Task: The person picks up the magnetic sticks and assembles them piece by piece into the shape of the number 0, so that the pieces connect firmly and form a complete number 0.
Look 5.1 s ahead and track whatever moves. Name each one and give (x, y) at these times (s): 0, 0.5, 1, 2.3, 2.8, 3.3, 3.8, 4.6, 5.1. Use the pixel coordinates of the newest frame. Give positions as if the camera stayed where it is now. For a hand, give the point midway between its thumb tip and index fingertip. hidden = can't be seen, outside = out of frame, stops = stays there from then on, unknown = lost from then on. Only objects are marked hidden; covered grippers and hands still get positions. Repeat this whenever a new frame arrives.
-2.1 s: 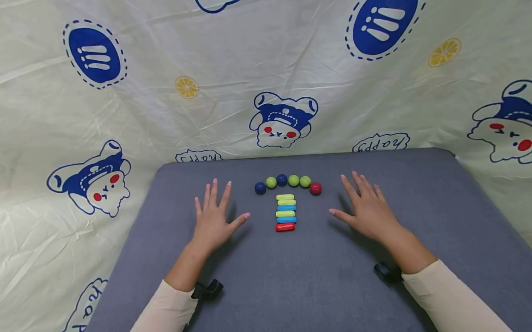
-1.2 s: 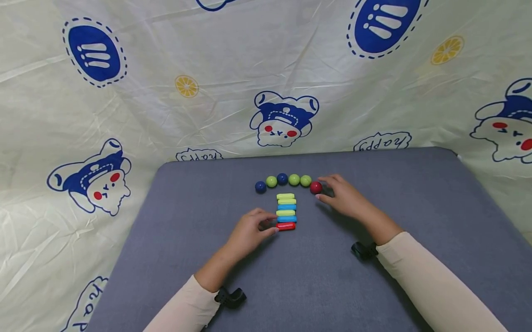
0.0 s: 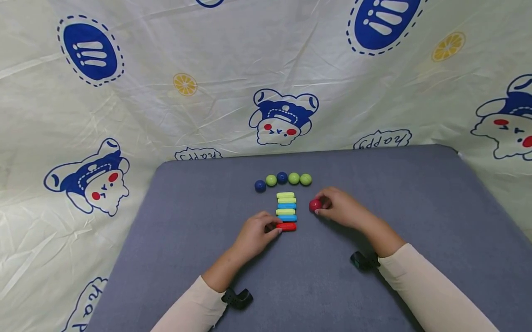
red magnetic ball: (315, 206) (307, 224) (306, 227) stops
dark blue magnetic ball: (260, 185) (260, 185) (260, 185) (260, 185) (260, 185) (260, 185) (260, 185) (261, 200) (265, 223)
left hand: (291, 226) (293, 227) (295, 229) (294, 228) (294, 229) (289, 220) (266, 185) (272, 198) (276, 220)
right hand: (324, 205) (316, 223) (314, 227) stops

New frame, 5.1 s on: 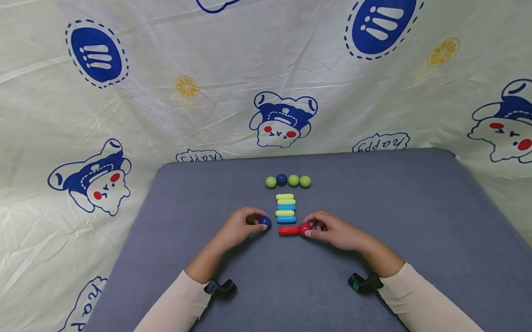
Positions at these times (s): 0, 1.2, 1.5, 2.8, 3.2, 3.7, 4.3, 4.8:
dark blue magnetic ball: (264, 223) (272, 230) (272, 231) hidden (273, 235) (273, 235) (272, 233) (273, 229)
light blue magnetic stick: (286, 219) (286, 219) (286, 219) (288, 220) (288, 222) (288, 222) (269, 215) (255, 228)
left hand: (276, 220) (283, 228) (284, 228) (293, 220) (293, 221) (292, 221) (275, 214) (263, 226)

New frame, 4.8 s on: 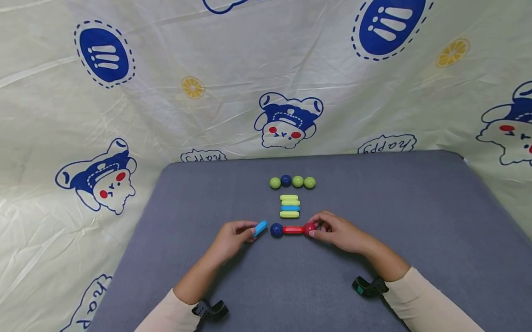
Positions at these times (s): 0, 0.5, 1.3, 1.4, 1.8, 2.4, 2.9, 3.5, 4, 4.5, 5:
light blue magnetic stick: (259, 229) (266, 240) (275, 243) (276, 244) stops
left hand: (267, 227) (272, 236) (284, 233) (285, 233) (286, 231) (285, 227) (282, 225) (276, 191) (277, 178) (285, 180) (284, 183)

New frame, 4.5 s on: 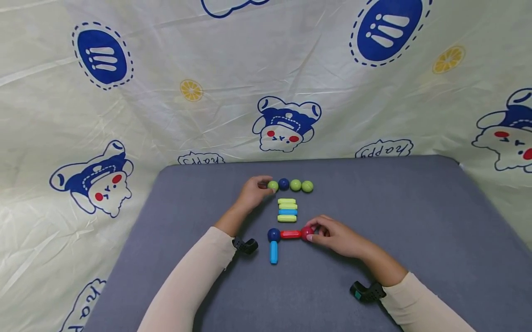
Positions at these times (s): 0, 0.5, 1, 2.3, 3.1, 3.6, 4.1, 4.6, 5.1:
light blue magnetic stick: (274, 253) (274, 253) (274, 253) (274, 253) (274, 253) (274, 253) (274, 253) (274, 247) (274, 242)
green magnetic ball: (273, 186) (271, 188) (261, 198) (259, 251) (269, 272) (281, 269) (279, 270) (274, 267) (274, 261)
left hand: (283, 184) (282, 187) (272, 197) (271, 250) (285, 269) (287, 270) (290, 271) (286, 269) (286, 263)

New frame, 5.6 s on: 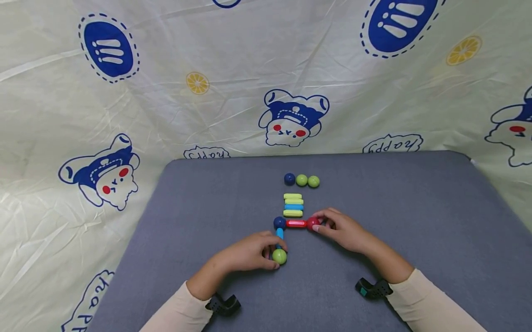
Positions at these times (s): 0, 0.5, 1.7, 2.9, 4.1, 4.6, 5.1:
green magnetic ball: (279, 256) (278, 257) (278, 257) (278, 257) (278, 250) (279, 243) (278, 244)
yellow-green magnetic stick: (293, 213) (293, 213) (294, 214) (285, 204) (262, 236) (269, 262) (274, 261)
left hand: (292, 258) (287, 245) (300, 211) (294, 203) (272, 236) (279, 260) (284, 260)

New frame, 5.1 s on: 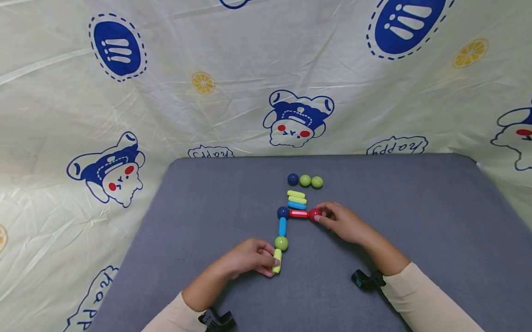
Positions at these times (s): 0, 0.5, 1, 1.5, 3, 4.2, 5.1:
green magnetic ball: (317, 183) (317, 183) (317, 183) (317, 183) (317, 183) (320, 182) (309, 224)
left hand: (287, 259) (289, 259) (290, 261) (288, 252) (293, 240) stops
right hand: (323, 213) (323, 213) (323, 213) (322, 213) (332, 188) (327, 181) (316, 222)

